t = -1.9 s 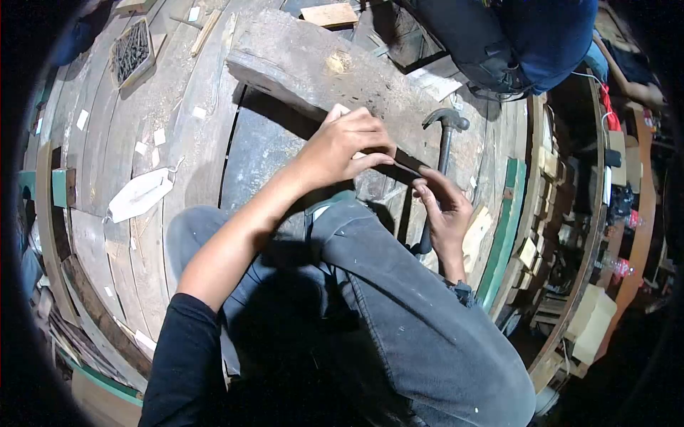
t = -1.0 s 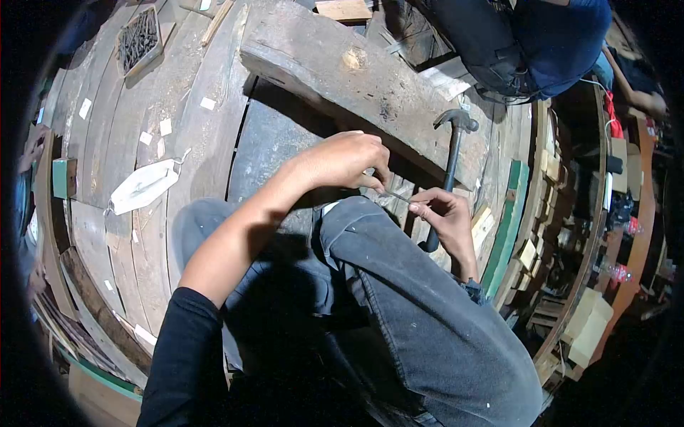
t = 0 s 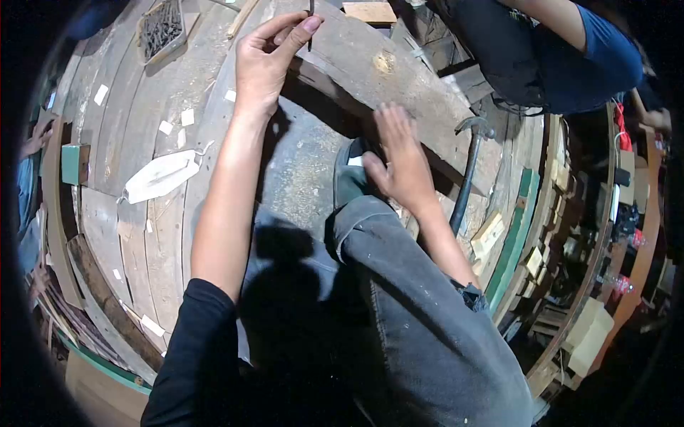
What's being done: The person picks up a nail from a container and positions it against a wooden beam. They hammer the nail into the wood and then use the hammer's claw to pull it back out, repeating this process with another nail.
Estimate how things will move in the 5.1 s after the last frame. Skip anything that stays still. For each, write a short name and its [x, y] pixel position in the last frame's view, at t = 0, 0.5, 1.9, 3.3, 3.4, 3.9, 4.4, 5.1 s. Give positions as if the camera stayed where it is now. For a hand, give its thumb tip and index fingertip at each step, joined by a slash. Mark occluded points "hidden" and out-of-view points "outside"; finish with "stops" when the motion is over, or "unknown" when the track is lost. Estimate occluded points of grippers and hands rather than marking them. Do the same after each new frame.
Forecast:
long metal nail: [311, 23] [353, 40] [426, 118] [427, 112] [421, 111] [427, 112] stops
claw hammer with black handle: [469, 173] [469, 173] [473, 175] [492, 173] [454, 170] [473, 170] stops
left hand: [316, 25]/[312, 18] [356, 59]/[361, 52] [409, 112]/[403, 104] [412, 110]/[406, 100] [412, 109]/[405, 99] [413, 110]/[407, 101] [412, 110]/[405, 99] [418, 105]/[414, 97]
right hand: [368, 160]/[382, 117] [373, 133]/[386, 96] [460, 190]/[483, 181] [465, 226]/[470, 207] [451, 224]/[457, 206] [457, 227]/[465, 204] [453, 228]/[461, 207] [458, 222]/[458, 208]

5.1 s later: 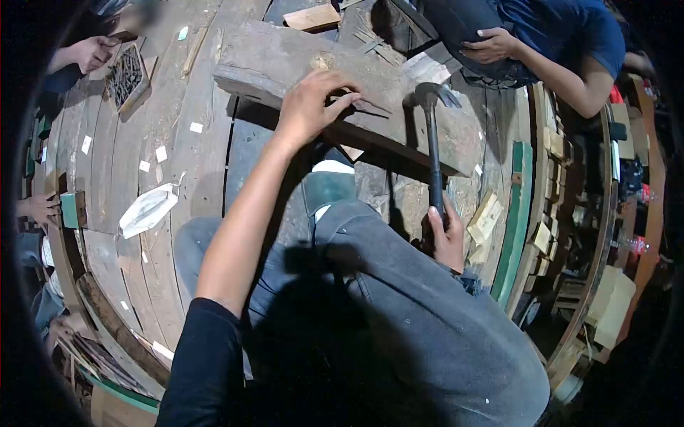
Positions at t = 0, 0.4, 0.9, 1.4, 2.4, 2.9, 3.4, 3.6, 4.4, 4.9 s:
long metal nail: [372, 105] [361, 57] [359, 100] [365, 96] stops
claw hammer with black handle: [434, 157] [439, 157] [440, 156] [433, 153] [424, 145] [414, 161] [409, 149] [439, 143] [434, 151] [420, 141]
left hand: [356, 97]/[351, 90] [375, 64]/[377, 49] [338, 98]/[337, 85] [346, 91]/[343, 83] [344, 93]/[341, 84] [341, 94]/[341, 85] [341, 93]/[340, 84] [341, 94]/[340, 84] [342, 91]/[339, 79] [343, 89]/[340, 78]
right hand: [431, 211]/[432, 196] [433, 209]/[434, 197] [432, 208]/[432, 196] [428, 212]/[430, 195] [419, 208]/[422, 189] [410, 219]/[416, 200] [407, 214]/[414, 191] [424, 212]/[430, 190] [427, 215]/[432, 194] [411, 209]/[419, 185]

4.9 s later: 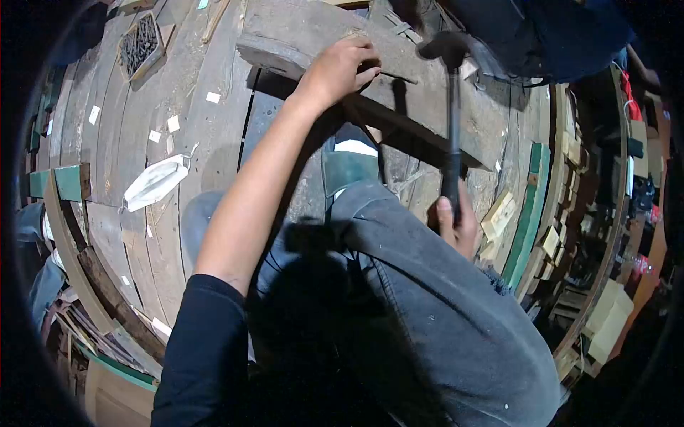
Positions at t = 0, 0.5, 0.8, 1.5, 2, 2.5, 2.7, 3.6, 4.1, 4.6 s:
claw hammer with black handle: [454, 130] [435, 134] [431, 135] [516, 127] [459, 148] [458, 141] [495, 135] [499, 138] [486, 136] [480, 130]
right hand: [440, 199]/[448, 175] [436, 196]/[441, 176] [435, 200]/[441, 177] [483, 197]/[483, 175] [453, 207]/[452, 190] [456, 201]/[459, 181] [470, 202]/[477, 177] [474, 205]/[478, 183] [468, 200]/[469, 182] [455, 201]/[464, 175]

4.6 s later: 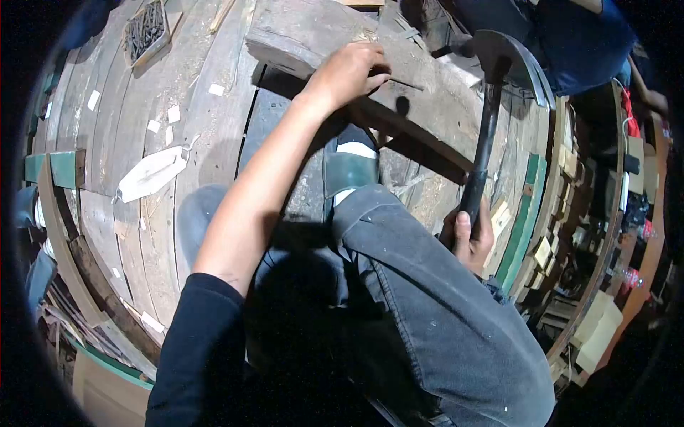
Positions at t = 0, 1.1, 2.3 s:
long metal nail: [403, 82] [317, 111] hidden
claw hammer with black handle: [485, 141] [453, 166] [453, 166]
left hand: [387, 75]/[385, 66] [283, 81]/[297, 74] [205, 56]/[209, 47]
right hand: [458, 210]/[467, 184] [421, 204]/[414, 200] [410, 213]/[405, 209]

